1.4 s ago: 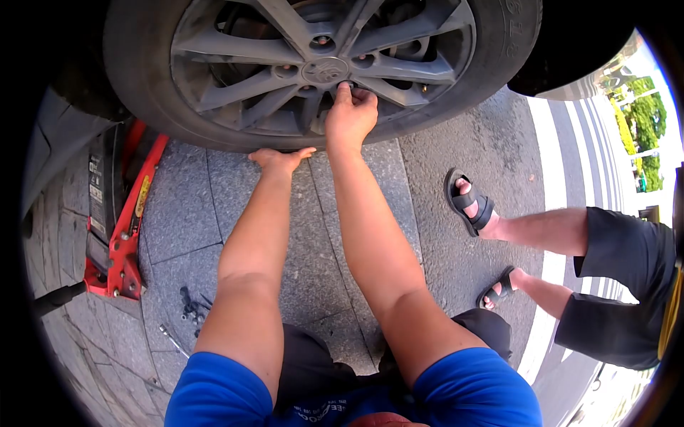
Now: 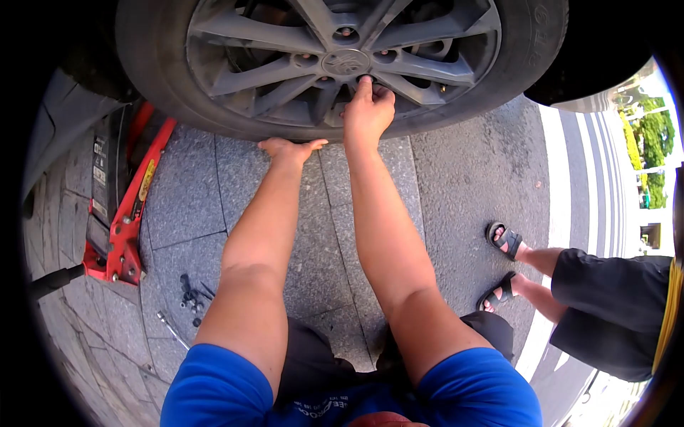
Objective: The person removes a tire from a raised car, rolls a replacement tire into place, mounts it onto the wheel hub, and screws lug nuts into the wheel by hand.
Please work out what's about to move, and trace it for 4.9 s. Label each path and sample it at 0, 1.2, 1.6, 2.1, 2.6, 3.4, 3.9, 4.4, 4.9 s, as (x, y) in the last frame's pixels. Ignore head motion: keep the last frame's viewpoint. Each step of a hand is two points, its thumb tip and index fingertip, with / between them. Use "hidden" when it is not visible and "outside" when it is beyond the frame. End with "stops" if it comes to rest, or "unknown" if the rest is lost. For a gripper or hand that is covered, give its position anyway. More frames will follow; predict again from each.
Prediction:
car wheel with gray alloy rim: (346, 60) (365, 55) (372, 55) (366, 51) (369, 50) (365, 49) (366, 49) (350, 58) (365, 51)
left hand: (260, 141)/(289, 122) (255, 146)/(286, 133) (262, 143)/(293, 138) (169, 220)/(165, 219) (201, 305)/(182, 300) (191, 304)/(184, 298) (189, 300)/(179, 293) (186, 305)/(179, 299) (145, 331)/(148, 328)
right hand: (366, 79)/(366, 88) (366, 78)/(364, 87) (314, 136)/(329, 134) (318, 148)/(334, 136) (319, 138)/(333, 129) (319, 138)/(331, 131) (321, 138)/(331, 133) (318, 142)/(329, 135) (324, 135)/(332, 129)

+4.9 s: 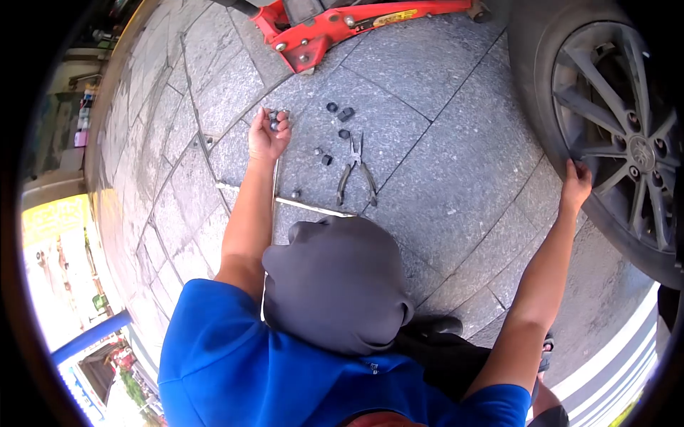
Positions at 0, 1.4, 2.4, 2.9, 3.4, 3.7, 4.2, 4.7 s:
car wheel with gray alloy rim: (639, 152) (626, 132) stops
silver lug nut: hidden (571, 163) (576, 161) (635, 192) (653, 182) stops
left hand: (264, 110)/(270, 111) (579, 171)/(573, 171) (592, 159)/(582, 165) (591, 154)/(578, 160) stops
right hand: (570, 159)/(575, 161) (589, 165)/(582, 166) (585, 168)/(586, 165) (635, 194)/(641, 196) (654, 187)/(661, 195) (654, 182)/(660, 192) (654, 185)/(657, 187) (657, 181)/(650, 177)

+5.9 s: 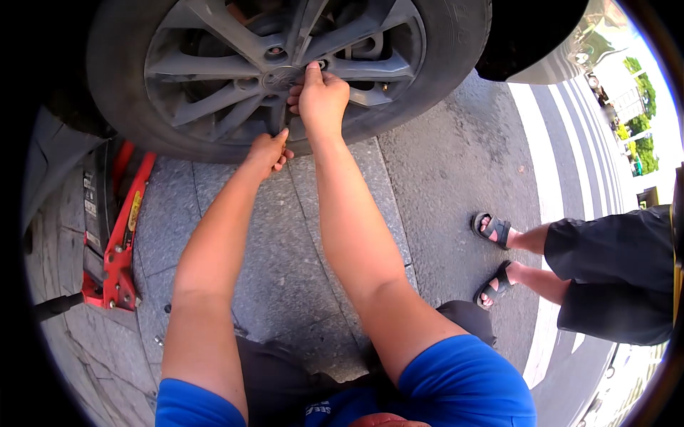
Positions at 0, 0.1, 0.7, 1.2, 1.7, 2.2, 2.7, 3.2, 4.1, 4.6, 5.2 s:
car wheel with gray alloy rim: (284, 73) (284, 73) (284, 74) (286, 75) (288, 75) (295, 74) (304, 64) (293, 57) (294, 61) (299, 62) (284, 68)
silver lug nut: hidden hidden hidden (276, 147) (282, 142) (283, 59) (277, 54) (277, 54) (285, 52) (272, 54) (272, 52)
left hand: (287, 130)/(284, 147) (286, 130)/(284, 147) (287, 131)/(284, 147) (278, 131)/(281, 145) (284, 125)/(286, 145) (275, 113)/(288, 144) (283, 114)/(295, 142) (271, 111)/(287, 143) (271, 115)/(288, 140) (271, 127)/(287, 142) (255, 153)/(262, 166)
right hand: (316, 62)/(301, 81) (313, 61)/(293, 80) (322, 60)/(298, 85) (290, 116)/(292, 128) (282, 152)/(286, 149) (273, 74)/(284, 74) (259, 63)/(269, 64) (266, 52)/(273, 63) (265, 54)/(270, 79) (268, 50)/(257, 105) (402, 4)/outside

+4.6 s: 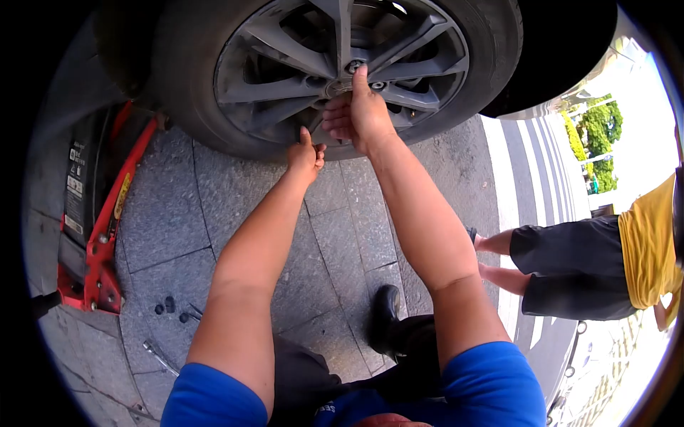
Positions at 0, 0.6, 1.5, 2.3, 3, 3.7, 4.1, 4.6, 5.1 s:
left hand: (303, 127)/(315, 143) (277, 149)/(279, 162) (277, 140)/(277, 155) (278, 137)/(296, 154) stops
right hand: (363, 66)/(330, 107) (459, 62)/(516, 66) (460, 61)/(515, 67) (374, 87)/(389, 84) (372, 88)/(386, 84) (370, 88)/(385, 87) (352, 76)/(357, 66) (343, 75)/(355, 70) (346, 70)/(361, 66)

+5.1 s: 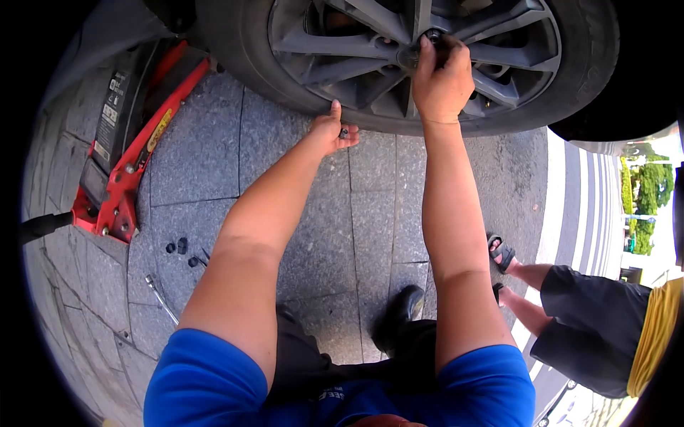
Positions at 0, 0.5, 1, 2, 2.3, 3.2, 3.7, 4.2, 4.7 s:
silver lug nut: (344, 133) (345, 132) (347, 124) (391, 70) stops
left hand: (337, 101)/(351, 121) (335, 100)/(351, 119) (336, 101)/(346, 122) (336, 99)/(338, 116) unknown
right hand: (423, 39)/(441, 39) (352, 124)/(355, 117) (347, 128)/(354, 118) (389, 68)/(389, 73) (389, 67)/(390, 74) (400, 70)/(384, 72) (397, 70)/(380, 72) (401, 72)/(383, 74) (403, 68)/(388, 70)

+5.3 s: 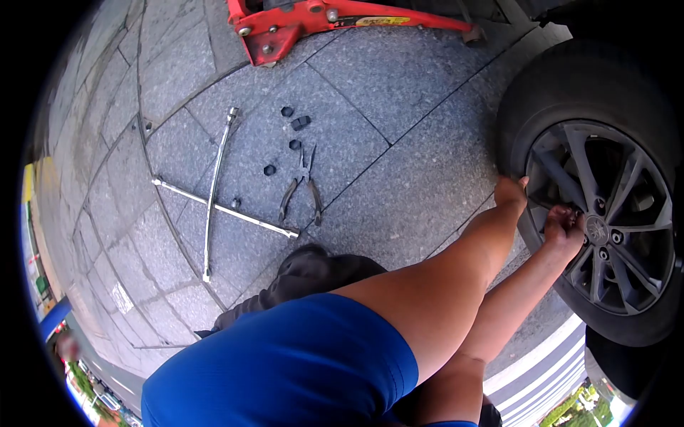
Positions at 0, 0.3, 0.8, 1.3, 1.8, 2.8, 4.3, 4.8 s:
car wheel with gray alloy rim: (596, 219) (597, 219) (594, 225) (589, 215) (589, 210) (590, 215) (593, 207) (593, 205)
silver lug nut: (236, 203) (236, 203) (236, 203) hidden hidden (244, 183) (590, 226) (600, 212)
left hand: (525, 178)/(505, 178) (525, 179)/(498, 176) (524, 175)/(505, 180) (526, 178)/(512, 180) (529, 177)/(516, 181) (250, 186)/(241, 185) (540, 185)/(541, 191) (533, 182)/(535, 190)
right hand: (581, 217)/(578, 210) (581, 218)/(578, 210) (575, 227)/(570, 218) (587, 240)/(581, 240) (528, 198)/(527, 208) (523, 200)/(525, 205) (588, 226)/(586, 231) (599, 209)/(596, 219)

